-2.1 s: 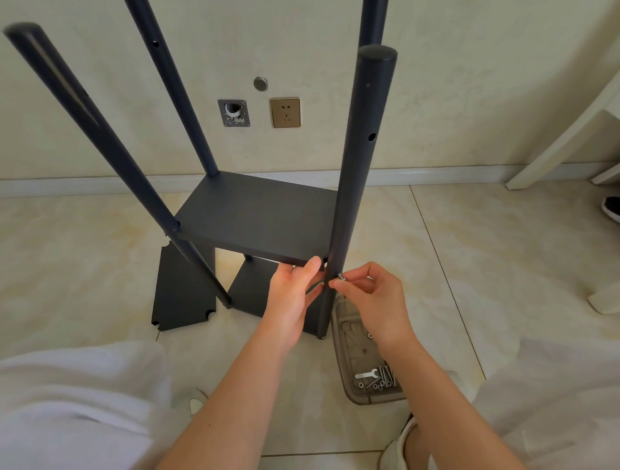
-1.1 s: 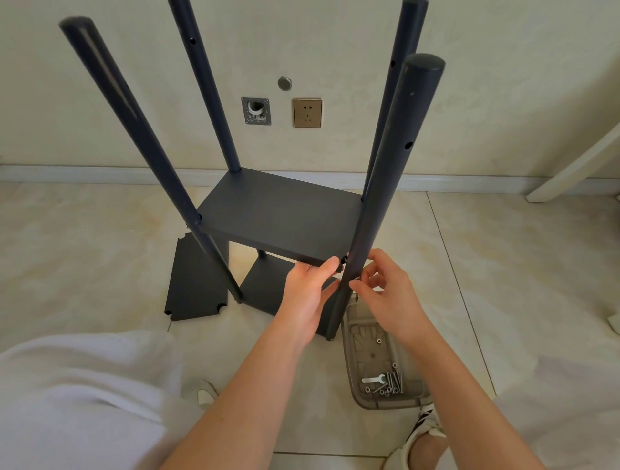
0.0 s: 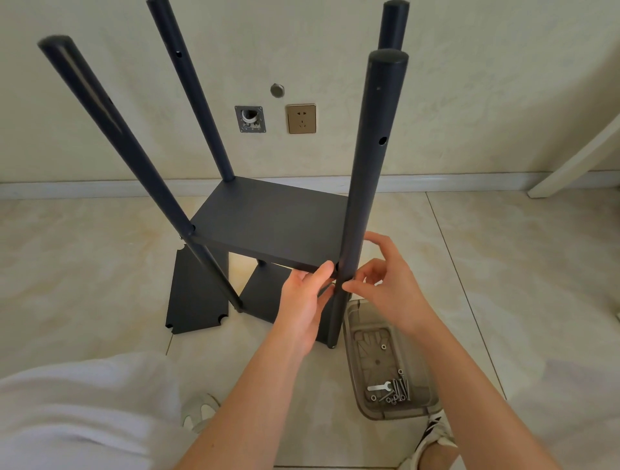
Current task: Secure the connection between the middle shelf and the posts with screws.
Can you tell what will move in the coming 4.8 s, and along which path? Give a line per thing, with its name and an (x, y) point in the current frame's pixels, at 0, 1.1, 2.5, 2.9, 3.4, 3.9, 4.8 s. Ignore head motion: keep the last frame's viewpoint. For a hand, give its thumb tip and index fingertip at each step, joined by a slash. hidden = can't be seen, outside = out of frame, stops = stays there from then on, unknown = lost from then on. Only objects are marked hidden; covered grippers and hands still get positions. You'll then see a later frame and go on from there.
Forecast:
black four-post shelf rack: (273, 223) (272, 218) (288, 223) (291, 223) (289, 221) (290, 221) (279, 217)
translucent brown plastic hardware box: (389, 360) (389, 360) (389, 360) (389, 360) (389, 360) (393, 329) (405, 304)
left hand: (330, 262)/(326, 262) (354, 278)/(342, 249) (348, 279)/(333, 262) (350, 278)/(333, 258) (348, 280)/(335, 258) (349, 282)/(338, 256) (356, 262)/(338, 221)
right hand: (342, 283)/(355, 239) (354, 248)/(347, 240) (385, 346)/(384, 349) (388, 343)/(385, 340) (389, 349)/(388, 351) (390, 310)/(391, 303) (353, 277)/(342, 289)

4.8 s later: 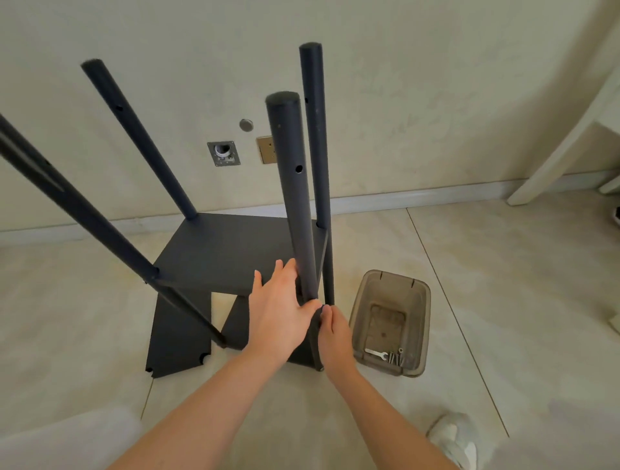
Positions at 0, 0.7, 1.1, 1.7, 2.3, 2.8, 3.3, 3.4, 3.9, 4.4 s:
black four-post shelf rack: (242, 254) (153, 251) (127, 293) (156, 338) (168, 357) (163, 359) (166, 352) (168, 352) (164, 366) (164, 375)
silver screw: hidden hidden hidden hidden hidden (163, 375) (163, 390) (163, 394) (162, 409) (162, 421)
left hand: (320, 295)/(300, 254) (188, 241)/(156, 208) (133, 281)/(104, 266) (158, 351)/(138, 344) (175, 371)/(162, 368) (173, 367)/(121, 416) (167, 373)/(177, 307) (168, 374)/(181, 311) (171, 402)/(177, 343) (173, 411)/(175, 350)
right hand: (326, 307)/(314, 321) (255, 253)/(252, 270) (223, 263)/(226, 277) (230, 300)/(238, 307) (239, 317)/(247, 321) (237, 314)/(250, 319) (232, 321)/(247, 326) (232, 323)/(249, 332) (204, 354)/(198, 350) (186, 379)/(182, 382)

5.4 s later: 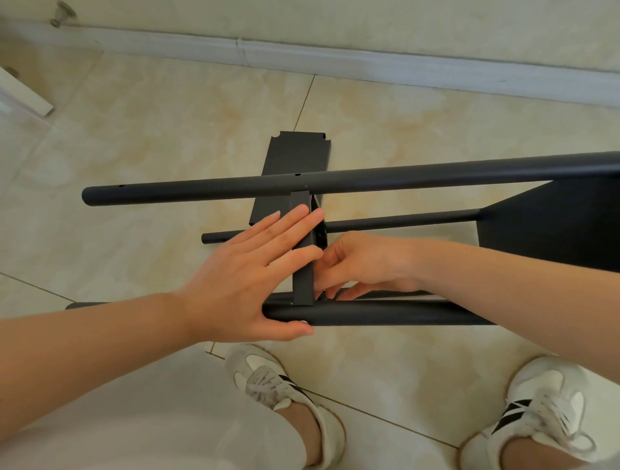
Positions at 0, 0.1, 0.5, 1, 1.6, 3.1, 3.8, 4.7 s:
silver screw: (303, 322) (305, 321) (309, 322) (308, 315) (314, 314) (324, 308) (329, 308) (322, 307)

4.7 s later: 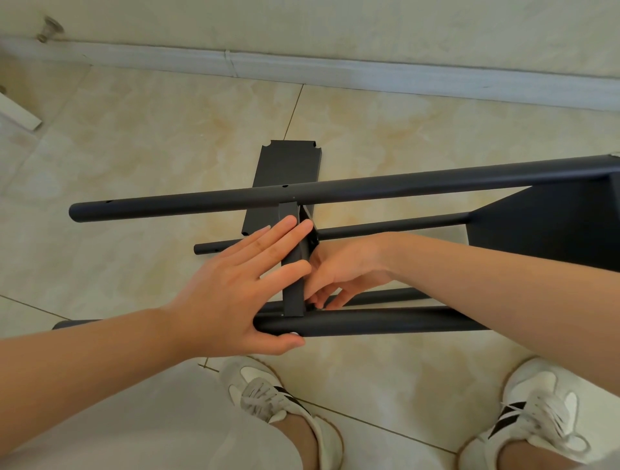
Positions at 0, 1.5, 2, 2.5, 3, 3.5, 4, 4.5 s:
black four-post shelf rack: (295, 274) (295, 274) (297, 268) (294, 273) (296, 271) (300, 247) (293, 223) (262, 165)
silver screw: (294, 333) (270, 374) (241, 469) hidden hidden hidden hidden hidden
left hand: (309, 330)/(310, 261) (306, 329)/(305, 260) (316, 325)/(319, 255) (270, 338)/(258, 326) (259, 309)/(245, 297) (260, 277)/(235, 263) (249, 222)/(228, 212) (204, 70)/(161, 49)
right hand: (294, 301)/(290, 303) (299, 301)/(297, 308) (319, 305)/(309, 307) (349, 326)/(330, 309) (355, 319)/(329, 306) (366, 287)/(342, 284) (354, 241)/(334, 238) (328, 179)/(304, 163)

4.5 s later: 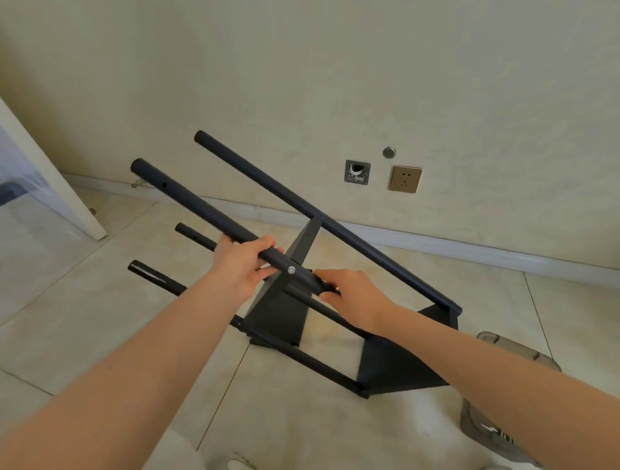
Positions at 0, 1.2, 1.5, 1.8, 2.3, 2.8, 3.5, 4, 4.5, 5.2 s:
black four-post shelf rack: (289, 281) (378, 264) (386, 259) (382, 264) (376, 270) (384, 274) (373, 273) stops
translucent brown plastic hardware box: (509, 397) (509, 397) (509, 397) (509, 397) (509, 397) (509, 397) (509, 397) (509, 397) (522, 396) (481, 396)
left hand: (273, 241)/(251, 227) (345, 260)/(338, 235) (346, 260)/(344, 240) (335, 272)/(335, 248) (327, 295)/(326, 277) (376, 348)/(380, 344) (404, 343)/(393, 303) (404, 338)/(389, 306) (401, 343)/(385, 311) (402, 342)/(385, 313)
right hand: (320, 290)/(309, 282) (432, 272)/(429, 239) (434, 281)/(433, 244) (429, 292)/(429, 265) (424, 312)/(416, 299) (425, 309)/(418, 298) (419, 307)/(410, 296) (432, 309)/(424, 296) (467, 402)/(483, 419) (438, 422)/(439, 420)

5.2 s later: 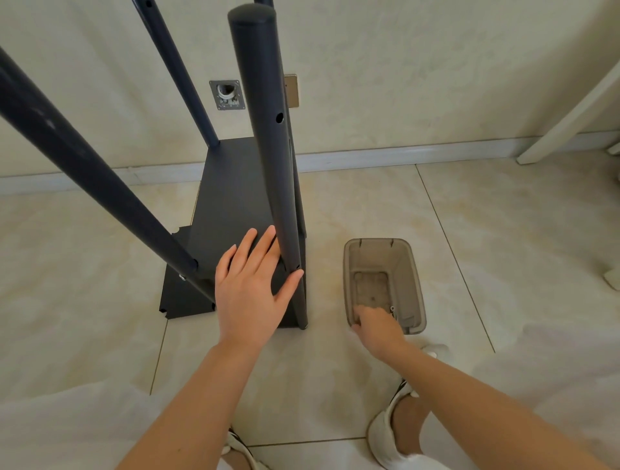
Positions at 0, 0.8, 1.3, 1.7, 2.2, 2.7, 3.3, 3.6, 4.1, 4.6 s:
translucent brown plastic hardware box: (384, 286) (356, 317) stops
silver screw: hidden hidden hidden hidden hidden hidden (317, 276) (306, 277) (304, 274) (299, 269)
right hand: (355, 320)/(357, 319) (353, 326)/(352, 324) (357, 339)/(353, 337) (359, 341)/(354, 339) (365, 352)/(358, 347) (365, 357)/(364, 352) (322, 283)/(324, 293) (311, 280)/(314, 289) (311, 279)/(309, 286) (301, 269)/(304, 276)

